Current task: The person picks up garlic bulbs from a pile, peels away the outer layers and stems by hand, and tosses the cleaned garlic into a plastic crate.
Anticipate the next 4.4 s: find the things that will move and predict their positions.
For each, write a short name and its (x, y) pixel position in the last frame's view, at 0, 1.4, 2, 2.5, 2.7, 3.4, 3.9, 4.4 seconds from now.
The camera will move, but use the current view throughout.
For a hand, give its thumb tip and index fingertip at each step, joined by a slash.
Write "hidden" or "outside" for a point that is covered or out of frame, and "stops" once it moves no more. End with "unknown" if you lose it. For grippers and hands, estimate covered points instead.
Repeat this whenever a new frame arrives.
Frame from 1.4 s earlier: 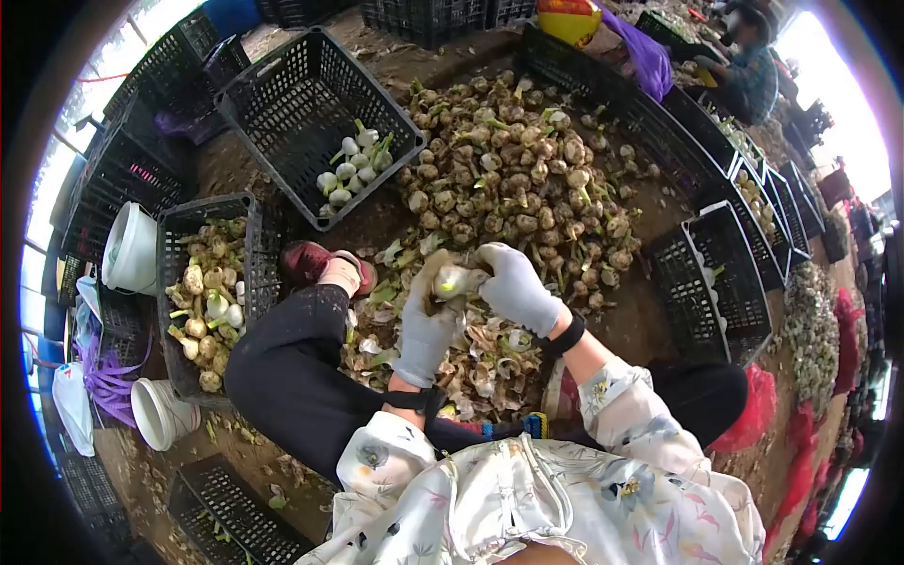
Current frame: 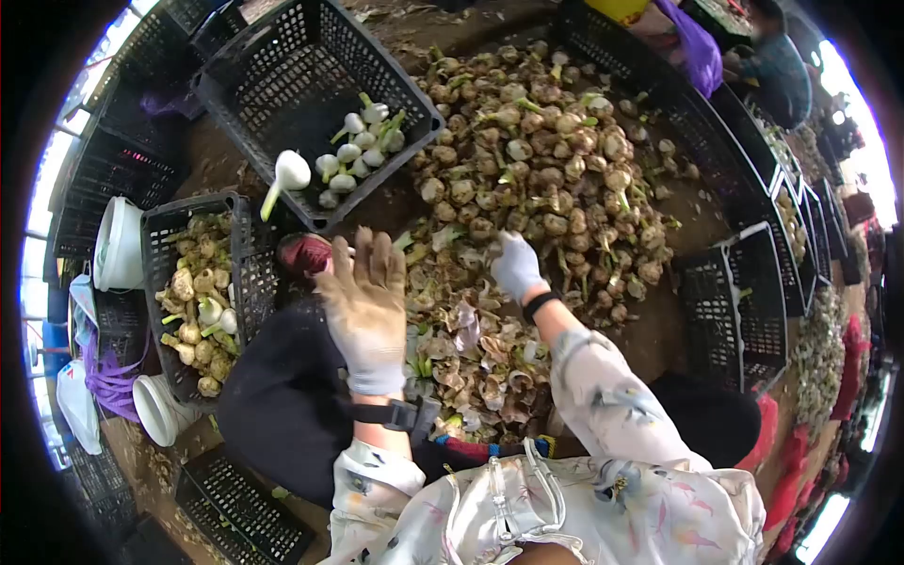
garlic bulb with green stem: hidden (452, 331) (458, 340) (460, 343) (463, 343) (449, 321) (448, 315) (772, 278)
left hand: (312, 280)/(350, 241) (471, 356)/(432, 303) (447, 349)/(443, 309) (480, 363)/(454, 308) (483, 358)/(456, 307) (436, 323)/(434, 308) (414, 312)/(430, 286) (464, 297)/(456, 286)
right hand: (498, 257)/(498, 236) (490, 321)/(475, 301) (498, 332)/(487, 318) (547, 277)/(534, 267) (506, 346)/(498, 308) (488, 326)/(487, 313) (519, 313)/(521, 303) (577, 242)/(570, 240)

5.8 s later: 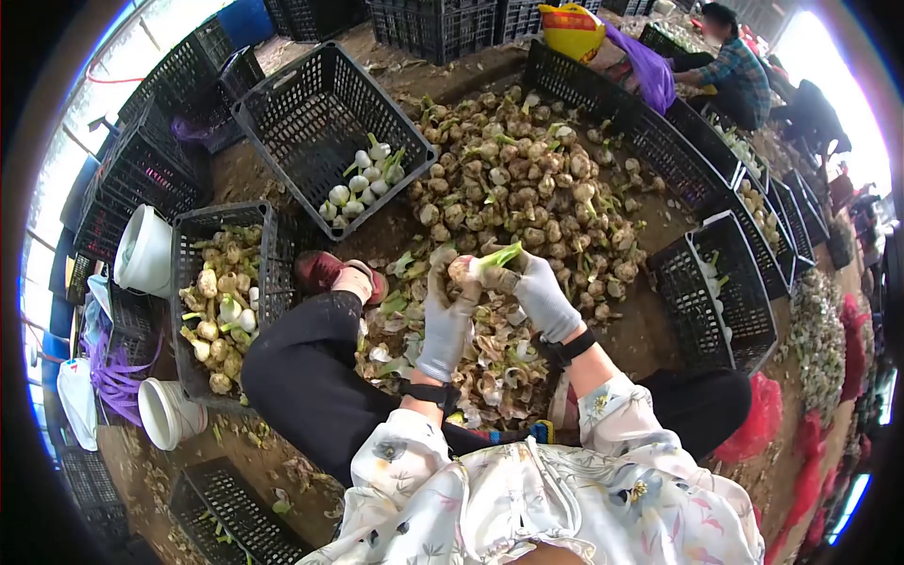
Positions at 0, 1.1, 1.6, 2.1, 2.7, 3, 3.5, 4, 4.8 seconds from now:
purple-tinged garlic bulb with long stem: (465, 273) (463, 297) (457, 284) (446, 280) (447, 283) (446, 286) (437, 283) (353, 140) (336, 196)
left hand: (471, 276)/(457, 254) (481, 313)/(462, 262) (469, 293)/(446, 270) (432, 283)/(431, 270) (457, 284)/(447, 275) (454, 287)/(443, 277) (412, 276)/(431, 266) (379, 248)/(399, 235) (484, 293)/(462, 264)
right hand: (485, 275)/(484, 260) (491, 292)/(488, 271) (492, 293)/(485, 274) (517, 269)/(523, 259) (469, 284)/(471, 280) (475, 288)/(479, 283) (505, 322)/(505, 319) (554, 233)/(550, 214) (458, 264)/(457, 254)

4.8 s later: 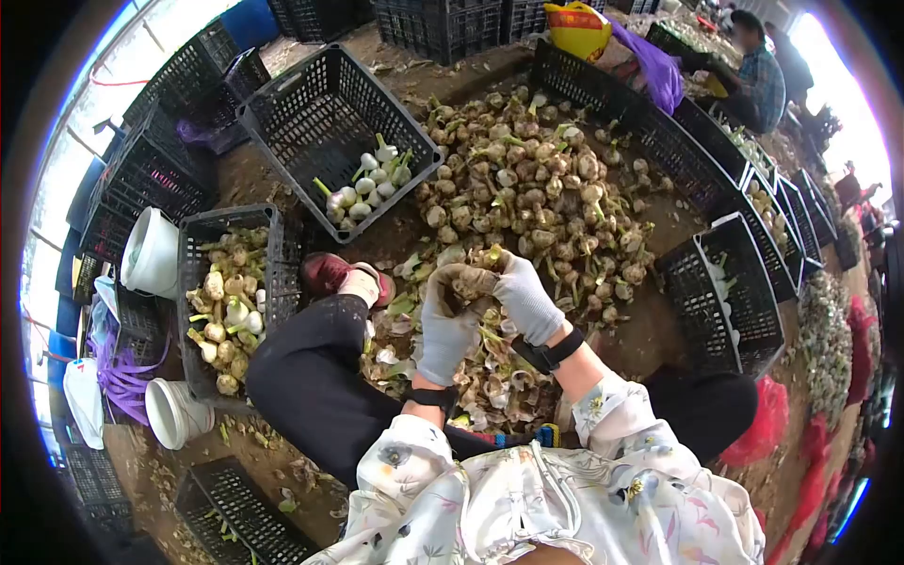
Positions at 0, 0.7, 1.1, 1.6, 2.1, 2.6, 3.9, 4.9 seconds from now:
garlic bulb with short stem: (468, 280) (466, 290) (473, 281) (469, 286) (474, 292) (487, 298) (469, 289) (468, 290)
left hand: (489, 298)/(468, 269) (486, 306)/(462, 275) (478, 295)/(465, 273) (466, 290)/(458, 269) (459, 289)/(471, 274) (496, 314)/(488, 279) (483, 307)/(459, 267) (473, 310)/(478, 291)
right hand: (464, 269)/(463, 259) (486, 281)/(477, 270) (487, 281)/(480, 268) (494, 285)/(483, 267) (492, 288)/(487, 276) (521, 261)/(512, 253) (507, 297)/(497, 275) (504, 288)/(498, 275)

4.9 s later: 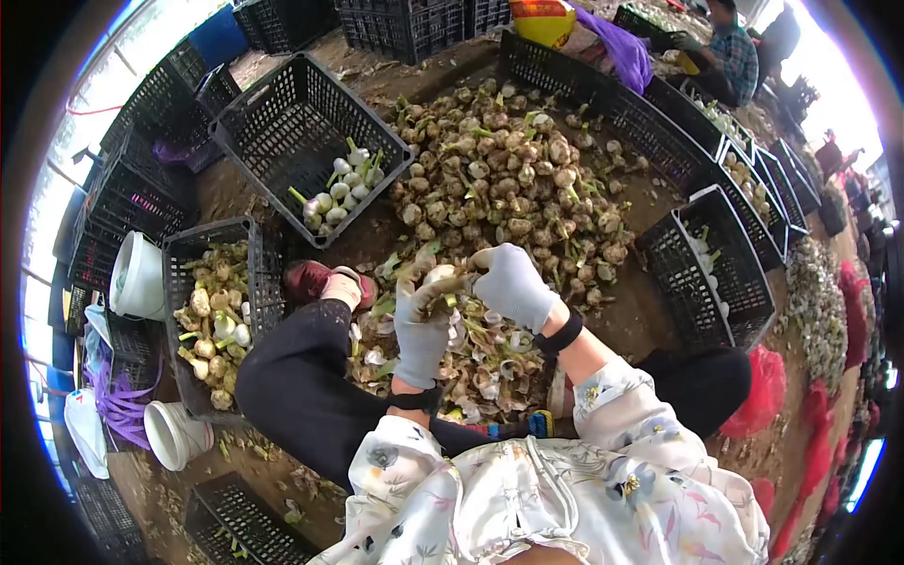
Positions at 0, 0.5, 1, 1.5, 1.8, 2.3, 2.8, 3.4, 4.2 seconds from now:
garlic bulb with short stem: (442, 281) (439, 287) (429, 281) (419, 287) (418, 284) (407, 290) (333, 110) hidden hidden
garlic bulb with short stem: hidden hidden hidden hidden hidden hidden (482, 240) (428, 268) (435, 276)
left hand: (449, 301)/(451, 281) (428, 290)/(423, 277) (419, 286)/(421, 266) (384, 288)/(397, 271) (382, 285)/(409, 267) (383, 283)/(392, 275) (404, 260)/(382, 245) (452, 285)/(418, 254) (465, 300)/(434, 268)
right hand: (478, 276)/(471, 264) (469, 283)/(471, 280) (454, 286)/(460, 282) (461, 281)/(470, 279) (442, 302)/(441, 273) (501, 357)/(496, 347) (476, 249)/(471, 231) (458, 239)/(434, 241) (458, 277)/(450, 261)

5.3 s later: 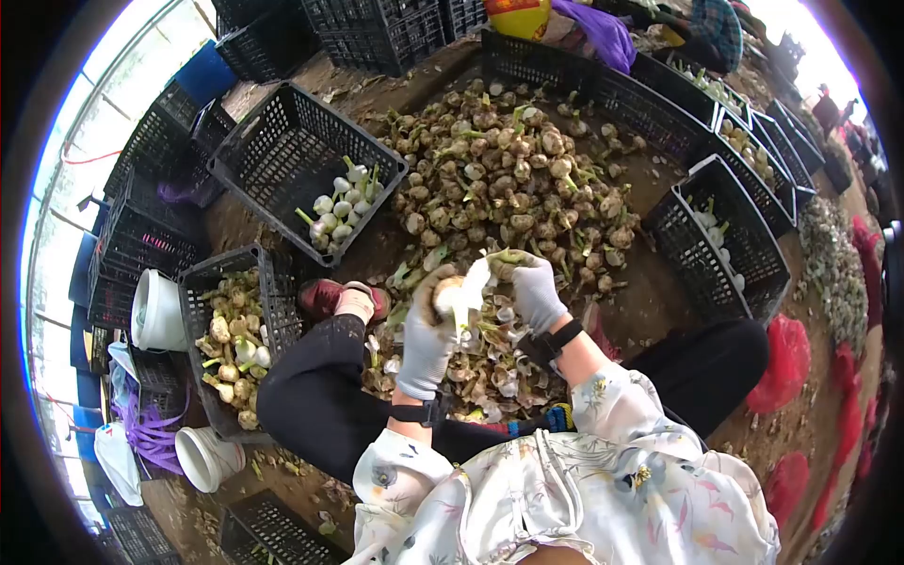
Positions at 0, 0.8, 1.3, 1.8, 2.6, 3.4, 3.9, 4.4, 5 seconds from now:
garlic bulb with short stem: (451, 297) (444, 311) (430, 298) (495, 292) hidden hidden hidden hidden hidden
garlic bulb with pale stem: hidden hidden hidden hidden (508, 191) (431, 284) (437, 279) stops
left hand: (473, 308)/(451, 272) (462, 319)/(440, 277) (408, 290)/(420, 286) (465, 285)/(465, 268) (456, 274)/(440, 263) (456, 289)/(425, 264) (451, 287)/(422, 265) (428, 277)/(417, 262) (451, 291)/(431, 263)
right hand: (494, 273)/(485, 262) (464, 301)/(464, 291) (476, 284)/(475, 274) (512, 256)/(488, 266) (509, 199)/(509, 192) (438, 265)/(436, 260) (444, 270)/(440, 261) (456, 278)/(444, 268) (472, 263)/(458, 258)

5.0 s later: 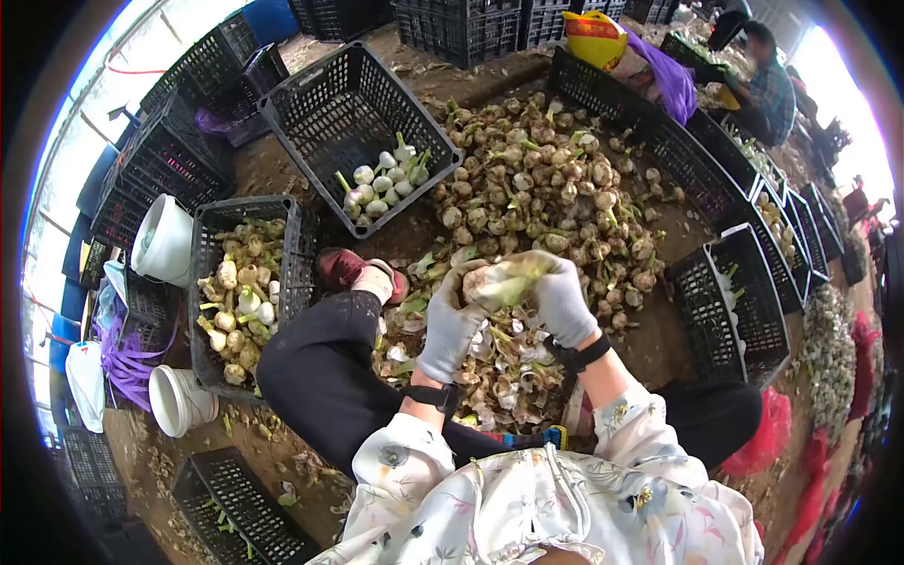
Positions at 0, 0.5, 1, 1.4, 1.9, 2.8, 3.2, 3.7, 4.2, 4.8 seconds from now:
garlic bulb with pale stem: (480, 285) (483, 296) (468, 278) (453, 278) (465, 280) (394, 161) (389, 116) hidden hidden hidden
garlic bulb with green stem: hidden hidden hidden hidden hidden (479, 270) (468, 268) (468, 276) (466, 283) (470, 293)
left hand: (500, 295)/(482, 262) (503, 317)/(480, 265) (477, 284)/(458, 263) (435, 276)/(446, 263) (483, 288)/(480, 279) (357, 246)/(382, 227) (482, 282)/(463, 247) (485, 291)/(459, 256) (454, 276)/(465, 260) (498, 305)/(469, 259)
right hand: (519, 272)/(508, 264) (502, 298)/(493, 284) (499, 287)/(499, 281) (518, 298)/(524, 292) (488, 283)/(485, 285) (483, 291)/(483, 274) (491, 244)/(482, 246) (488, 274)/(482, 266) (495, 279)/(489, 270) (504, 291)/(496, 271)

